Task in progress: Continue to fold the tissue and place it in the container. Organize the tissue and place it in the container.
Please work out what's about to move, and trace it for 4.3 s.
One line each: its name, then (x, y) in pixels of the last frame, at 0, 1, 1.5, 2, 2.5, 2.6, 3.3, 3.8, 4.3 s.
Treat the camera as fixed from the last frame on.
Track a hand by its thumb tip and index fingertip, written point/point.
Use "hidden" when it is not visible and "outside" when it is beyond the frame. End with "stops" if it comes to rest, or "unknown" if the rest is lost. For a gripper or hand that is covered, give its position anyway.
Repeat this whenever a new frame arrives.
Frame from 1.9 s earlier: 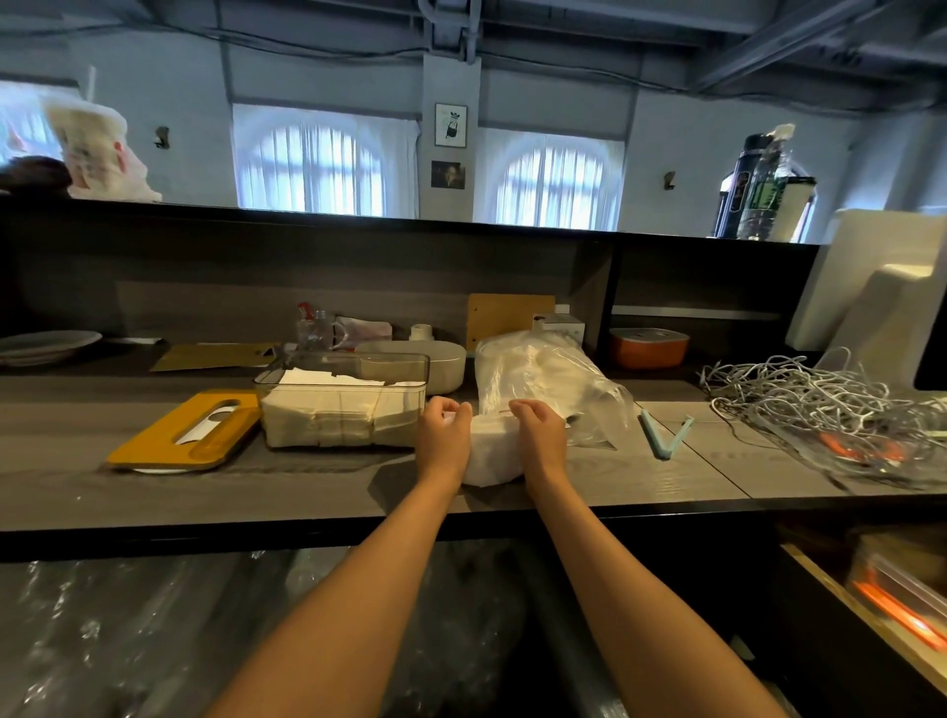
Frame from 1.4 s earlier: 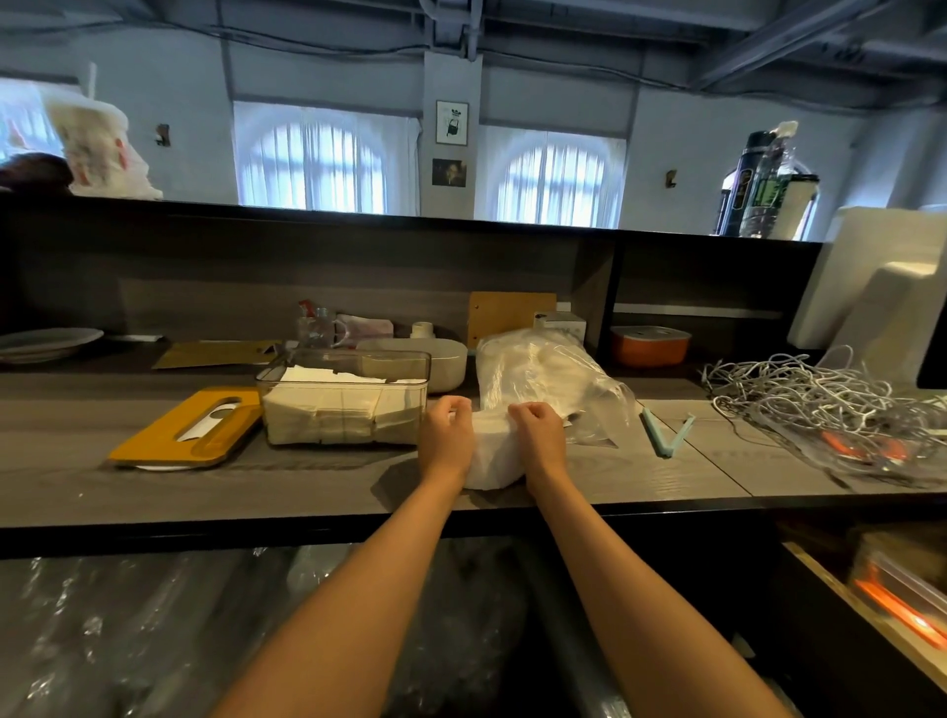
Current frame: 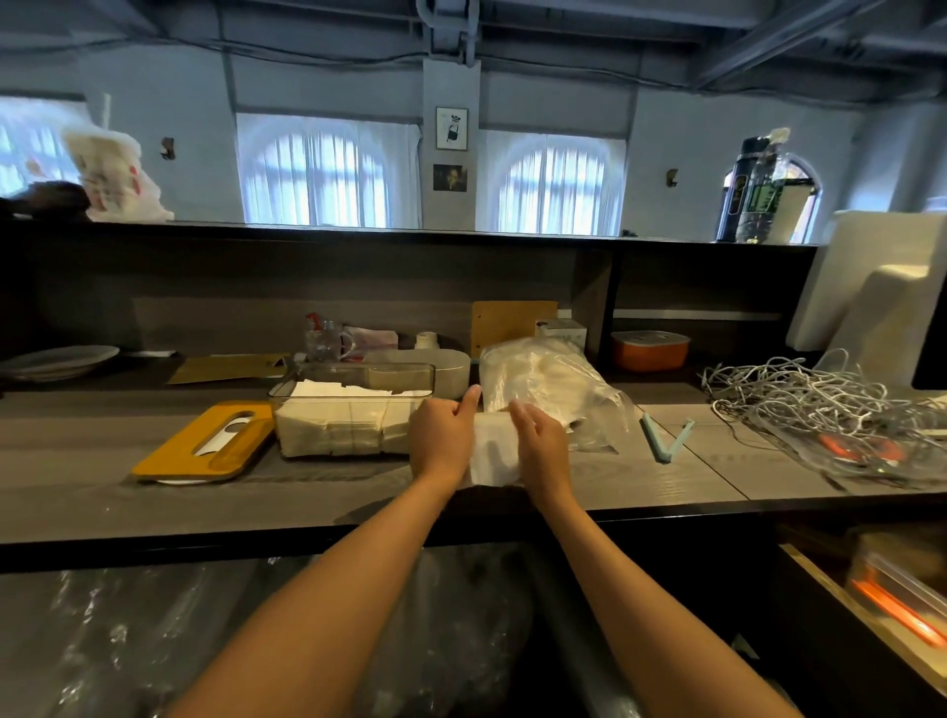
stack of white tissues: (494, 449) (380, 360) (404, 369) (405, 384) (391, 393) (406, 385) stops
stack of white tissues: hidden hidden hidden hidden hidden hidden (542, 424) (514, 427) (532, 408)
left hand: (476, 386)/(475, 433) (368, 341)/(383, 359) (399, 366)/(389, 379) (382, 363)/(382, 377) (361, 335)/(365, 374) (366, 316)/(378, 349) (531, 396)/(509, 367) (492, 377)/(507, 401) (490, 367)/(513, 393)
right hand: (509, 396)/(500, 424) (389, 344)/(388, 352) (403, 361)/(419, 356) (411, 339)/(404, 344) (387, 340)/(394, 355) (408, 323)/(407, 342) (553, 377)/(543, 395) (508, 435)/(508, 415) (529, 407)/(527, 399)

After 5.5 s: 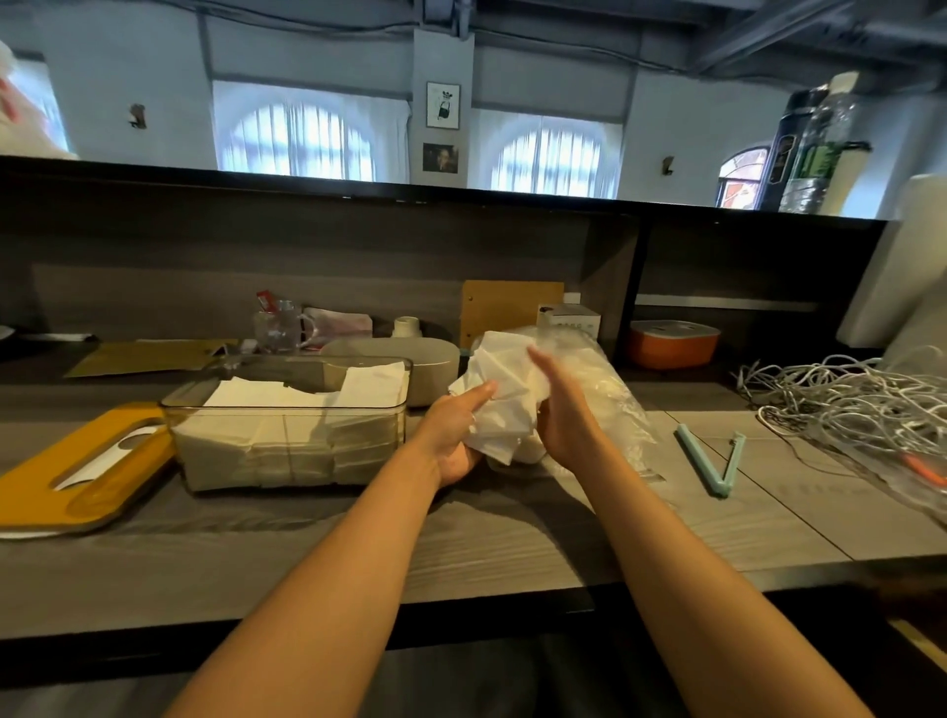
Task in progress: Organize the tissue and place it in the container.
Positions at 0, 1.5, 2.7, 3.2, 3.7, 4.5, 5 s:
stack of white tissues: (502, 397) (490, 391) (524, 386) (550, 379) (506, 387) (494, 391) (504, 398)
left hand: (498, 386)/(505, 385) (468, 380)/(475, 376) (527, 421)/(514, 372) (495, 415)/(505, 393) (478, 368)/(506, 371) (494, 384)/(506, 382) (472, 368)/(511, 375)
right hand: (523, 348)/(510, 357) (510, 386)/(517, 381) (544, 361)/(550, 356) (586, 346)/(599, 340) (516, 368)/(519, 361) (535, 356)/(528, 354) (526, 366)/(514, 366)

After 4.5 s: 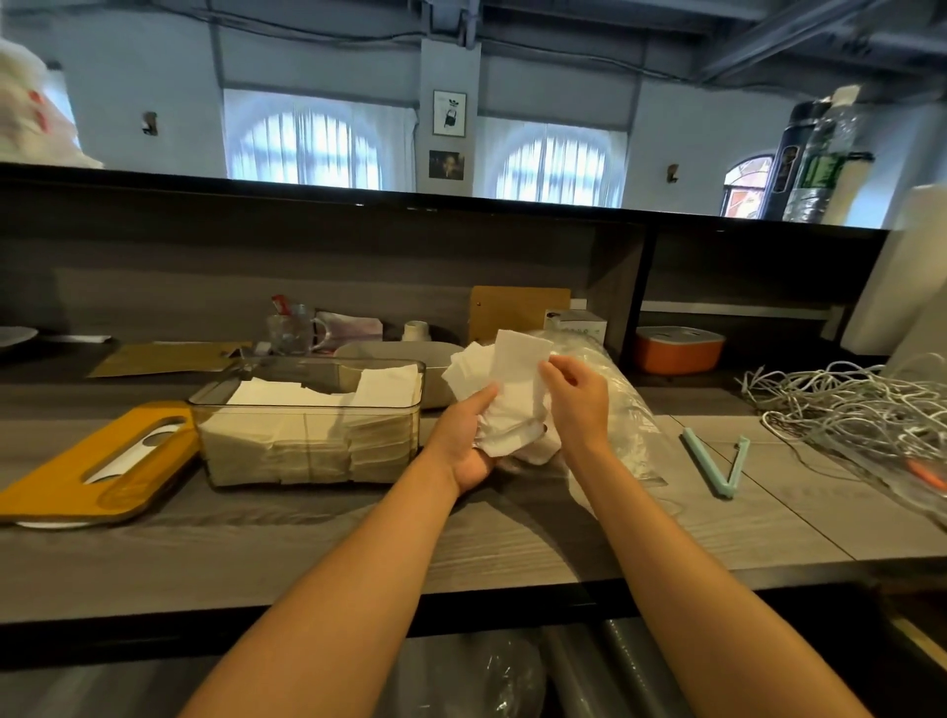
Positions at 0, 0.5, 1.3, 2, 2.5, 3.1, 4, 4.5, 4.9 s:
stack of white tissues: (505, 394) (514, 401) (521, 379) (486, 399) (515, 421) (499, 409) (511, 421) (506, 457) (515, 470)
left hand: (504, 387)/(515, 385) (483, 371)/(520, 378) (460, 369)/(484, 374) (495, 380)/(490, 383) (525, 413)/(529, 405) (486, 371)/(509, 380) (494, 429)/(475, 404) (485, 405)/(484, 410) (466, 413)/(482, 412)
right hand: (544, 360)/(538, 358) (536, 370)/(524, 369) (561, 354)/(562, 346) (498, 392)/(483, 381) (528, 371)/(526, 380) (508, 380)/(494, 394) (521, 431)/(535, 410) (528, 406)/(541, 416) (550, 418)/(539, 419)

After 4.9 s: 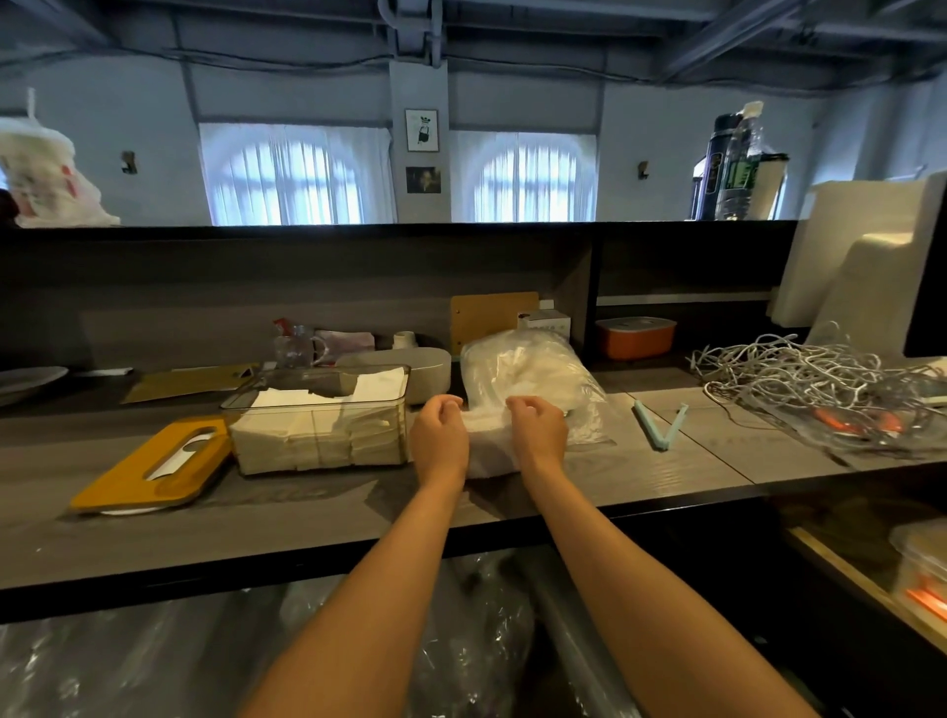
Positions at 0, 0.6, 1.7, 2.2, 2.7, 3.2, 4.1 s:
stack of white tissues: (490, 441) (489, 444) (492, 444) (493, 445) (493, 415) (483, 418) (276, 341)
left hand: (446, 399)/(460, 398) (447, 402)/(460, 399) (454, 399)/(459, 400) (464, 394)/(469, 432) (483, 406)/(478, 408) (476, 395)/(476, 396) (225, 327)/(247, 342)
right hand: (514, 398)/(507, 400) (513, 397)/(508, 404) (509, 396)/(510, 398) (510, 385)/(495, 399) (507, 404)/(526, 390) (499, 390)/(485, 386) (299, 346)/(310, 343)

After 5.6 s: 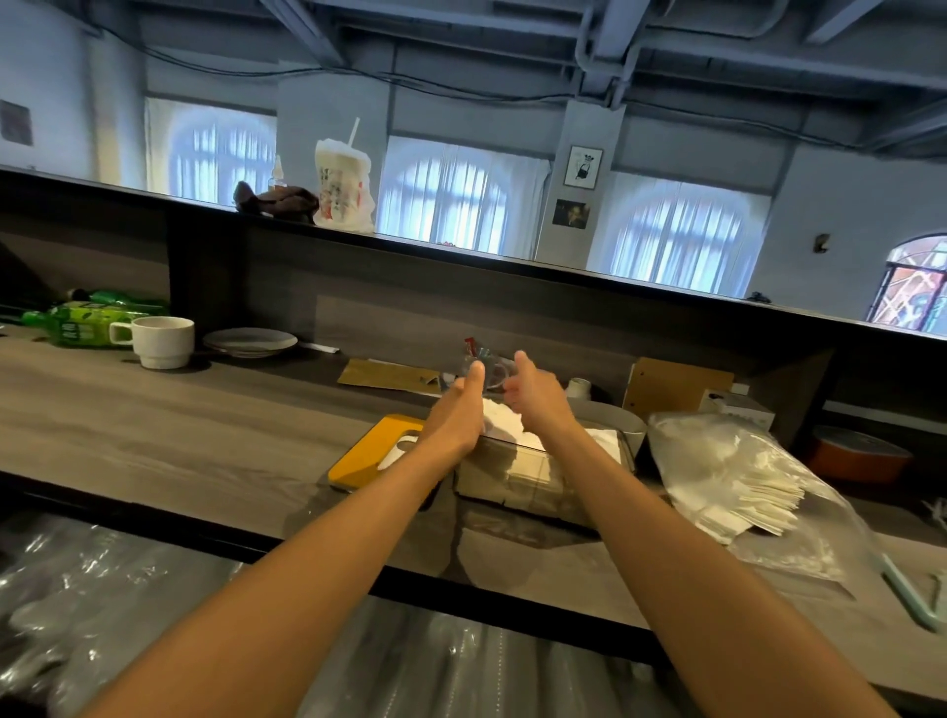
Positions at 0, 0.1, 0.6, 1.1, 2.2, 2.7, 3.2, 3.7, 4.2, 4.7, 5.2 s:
stack of white tissues: hidden hidden (742, 528) (729, 519) (762, 461) (710, 495) (722, 473) (727, 478) (716, 494) (722, 483) (713, 505)
clear plastic bag of tissues: (744, 489) (744, 489) (744, 489) (744, 489) (764, 508) (804, 504) stops
left hand: (475, 359)/(479, 375) (488, 343)/(508, 358) (691, 436)/(716, 453) (699, 477)/(698, 493) (693, 442)/(699, 440) (717, 491)/(699, 479) (702, 466)/(692, 464) (653, 442)/(700, 459) (669, 438)/(723, 465) (717, 487)/(726, 472) (692, 488)/(691, 481)
right hand: (520, 353)/(503, 381) (557, 339)/(524, 359) (818, 462)/(749, 482) (742, 488)/(708, 493) (793, 430)/(775, 426) (730, 457)/(718, 461) (726, 461)/(730, 456) (750, 468)/(747, 458) (710, 481)/(711, 465) (727, 472)/(723, 460) (731, 512)/(724, 494)

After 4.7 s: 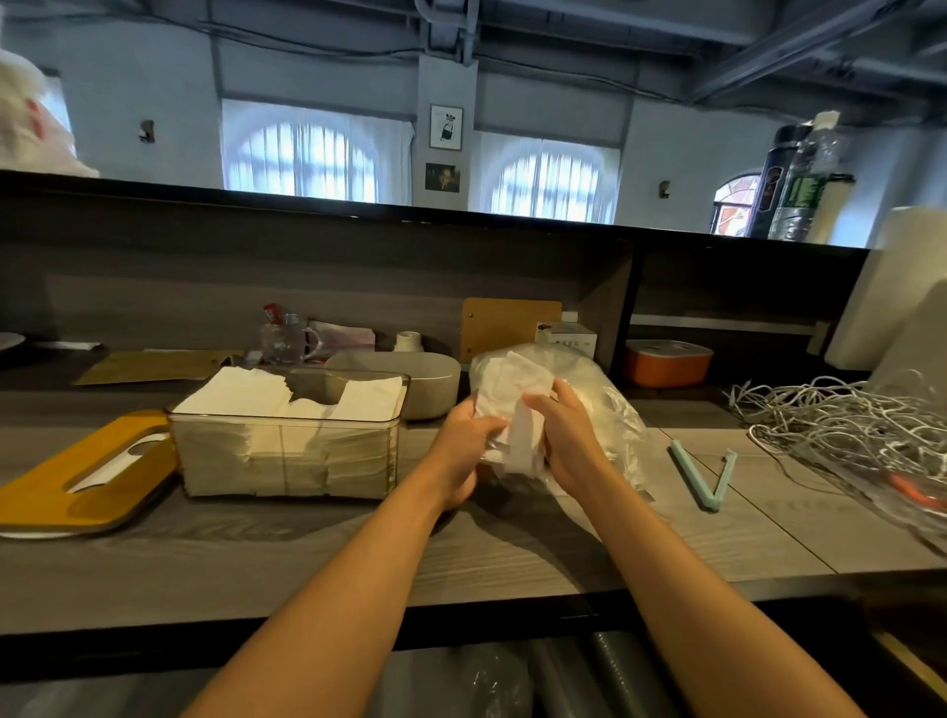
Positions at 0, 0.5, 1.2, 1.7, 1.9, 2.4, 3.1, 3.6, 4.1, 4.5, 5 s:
stack of white tissues: (513, 410) (502, 436) (500, 470) (499, 480) (504, 481) (516, 459) (477, 429) (530, 414) (497, 405) (508, 412) (482, 390)
white tissues: hidden hidden hidden hidden hidden hidden hidden hidden (556, 437) (570, 436) (572, 362)
left hand: (508, 415)/(515, 397) (480, 422)/(477, 414) (462, 409)/(471, 420) (462, 425)/(473, 430) (483, 430)/(486, 473) (515, 453)/(510, 449) (467, 413)/(473, 428) (525, 392)/(534, 400) (487, 390)/(495, 391) (498, 391)/(507, 393) (473, 378)/(475, 386)
right hand: (523, 397)/(523, 385) (526, 439)/(519, 421) (529, 424)/(523, 437) (514, 433)/(519, 461) (514, 426)/(516, 458) (530, 439)/(543, 415) (572, 414)/(547, 432) (594, 366)/(562, 390) (541, 440)/(550, 411) (553, 426)/(557, 420) (611, 307)/(607, 319)

